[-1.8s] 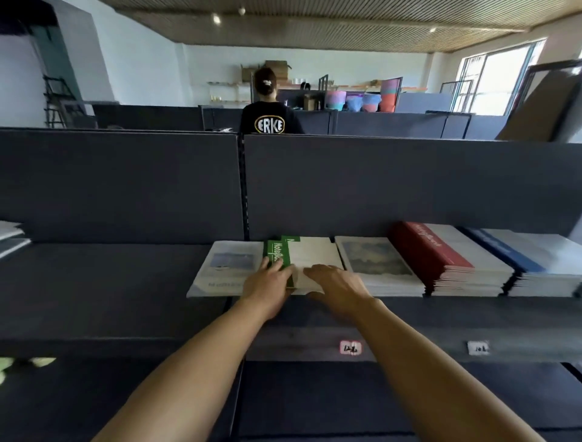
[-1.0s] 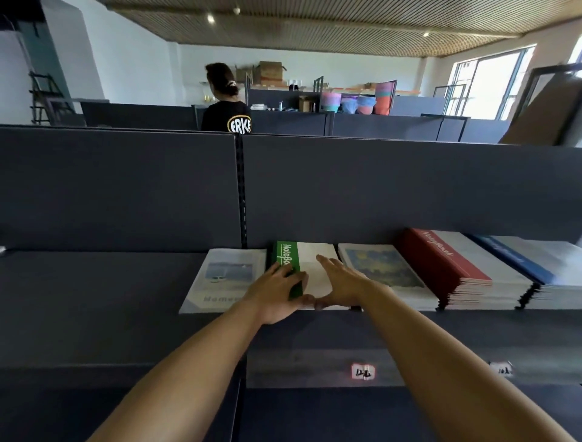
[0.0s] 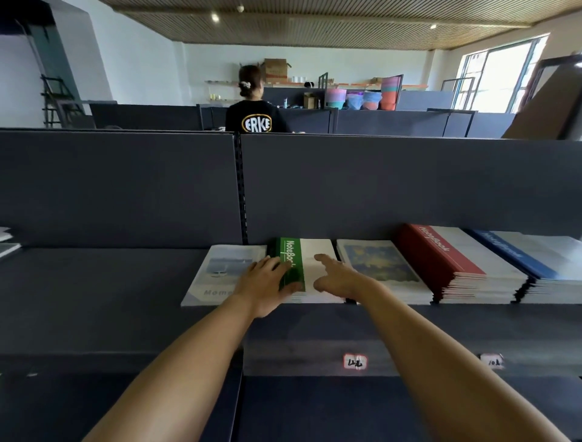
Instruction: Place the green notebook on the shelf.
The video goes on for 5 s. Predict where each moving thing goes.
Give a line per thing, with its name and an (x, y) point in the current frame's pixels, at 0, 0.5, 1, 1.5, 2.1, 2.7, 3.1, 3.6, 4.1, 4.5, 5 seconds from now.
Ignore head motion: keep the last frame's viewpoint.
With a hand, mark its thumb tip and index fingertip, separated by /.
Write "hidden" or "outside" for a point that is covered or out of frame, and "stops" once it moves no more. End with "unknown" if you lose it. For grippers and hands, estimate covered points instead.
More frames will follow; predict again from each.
green and white notebook: hidden outside outside outside outside outside outside outside outside (122, 249) (259, 254)
left hand: (299, 281)/(291, 258) (186, 309)/(173, 290) outside outside outside outside outside outside outside (99, 264)/(113, 237) (231, 265)/(257, 241)
right hand: (316, 287)/(314, 253) (242, 292)/(250, 268) (81, 309)/(96, 282) outside outside outside outside outside (28, 272)/(1, 248) (142, 270)/(126, 241) (290, 278)/(268, 245)

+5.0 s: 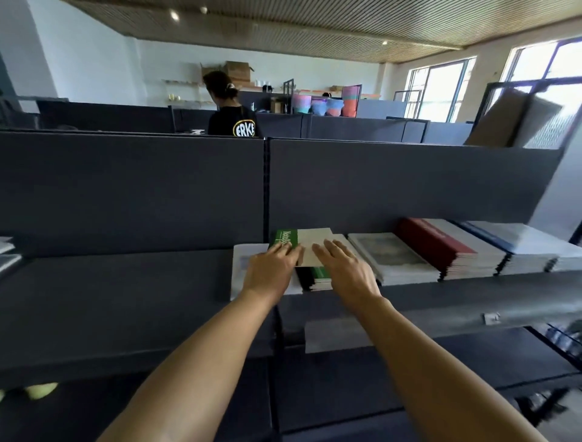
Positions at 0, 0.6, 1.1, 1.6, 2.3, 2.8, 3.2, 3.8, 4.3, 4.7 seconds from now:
green and white notebook: (303, 247) (333, 254) stops
left hand: (277, 258)/(299, 236) (321, 265)/(328, 254) (341, 276)/(327, 252) (344, 282)/(332, 253) (318, 274)/(298, 256) (185, 307)/(164, 293) outside outside outside outside
right hand: (335, 265)/(312, 238) (352, 269)/(343, 252) (341, 272)/(338, 256) (339, 275)/(340, 255) (332, 274)/(332, 253) (233, 294)/(230, 272) (54, 330)/(60, 299) outside outside outside

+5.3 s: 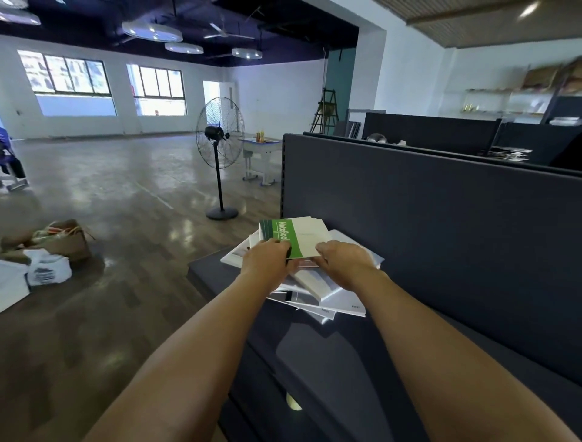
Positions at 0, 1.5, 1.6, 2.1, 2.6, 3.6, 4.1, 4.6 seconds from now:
green and white notebook: (296, 238) (353, 287) (372, 304) outside hidden hidden hidden hidden
left hand: (296, 254)/(287, 249) (321, 303)/(342, 270) (338, 320)/(363, 288) outside unknown
right hand: (313, 252)/(323, 251) (379, 320)/(368, 276) (402, 339)/(386, 290) outside unknown

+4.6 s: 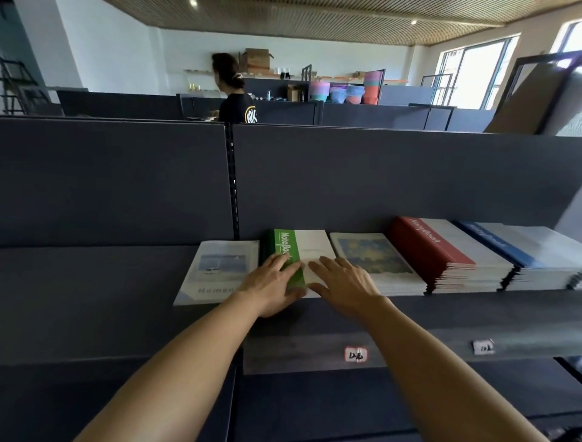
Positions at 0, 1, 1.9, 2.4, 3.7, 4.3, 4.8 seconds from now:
left hand: (304, 286)/(300, 256) (195, 287)/(182, 263) outside outside outside outside outside
right hand: (308, 280)/(310, 258) (218, 285)/(219, 264) outside outside outside outside outside

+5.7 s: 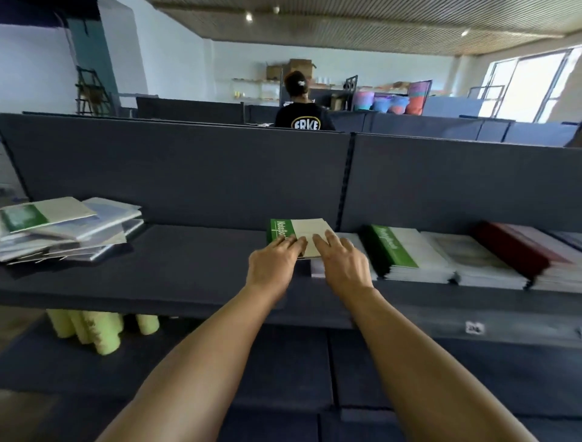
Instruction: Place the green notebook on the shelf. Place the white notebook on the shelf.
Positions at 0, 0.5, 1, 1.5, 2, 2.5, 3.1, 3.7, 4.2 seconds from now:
green and white notebook: (301, 237) (393, 252) (403, 246) (401, 248) stops
left hand: (285, 256)/(302, 230) (390, 264)/(410, 243) (402, 253)/(419, 239) (412, 267)/(410, 246) (415, 270)/(395, 242) (408, 263)/(389, 238) (277, 284)/(253, 266) (94, 313)/(68, 293) (28, 275)/(23, 243)
right hand: (330, 256)/(317, 231) (440, 274)/(424, 244) (441, 266)/(430, 242) (419, 267)/(423, 246) (419, 264)/(420, 246) (417, 259)/(418, 240) (313, 276)/(307, 260) (159, 283)/(161, 269) (126, 231)/(119, 224)

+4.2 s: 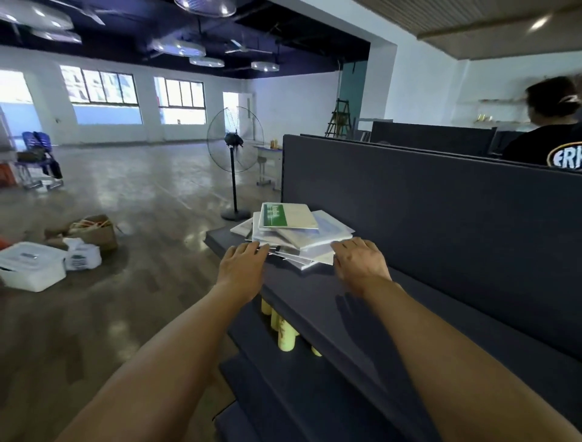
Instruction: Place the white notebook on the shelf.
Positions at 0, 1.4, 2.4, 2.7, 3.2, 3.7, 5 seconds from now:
green and white notebook: (288, 216) (285, 209) (339, 233) (380, 265) outside outside outside
left hand: (261, 266)/(267, 239) (268, 218)/(280, 210) (317, 245)/(335, 225) (349, 270)/(373, 252) (525, 352)/(579, 332) outside outside
right hand: (338, 257)/(334, 247) (305, 230)/(306, 227) (368, 255)/(356, 228) (409, 291)/(394, 259) outside outside outside

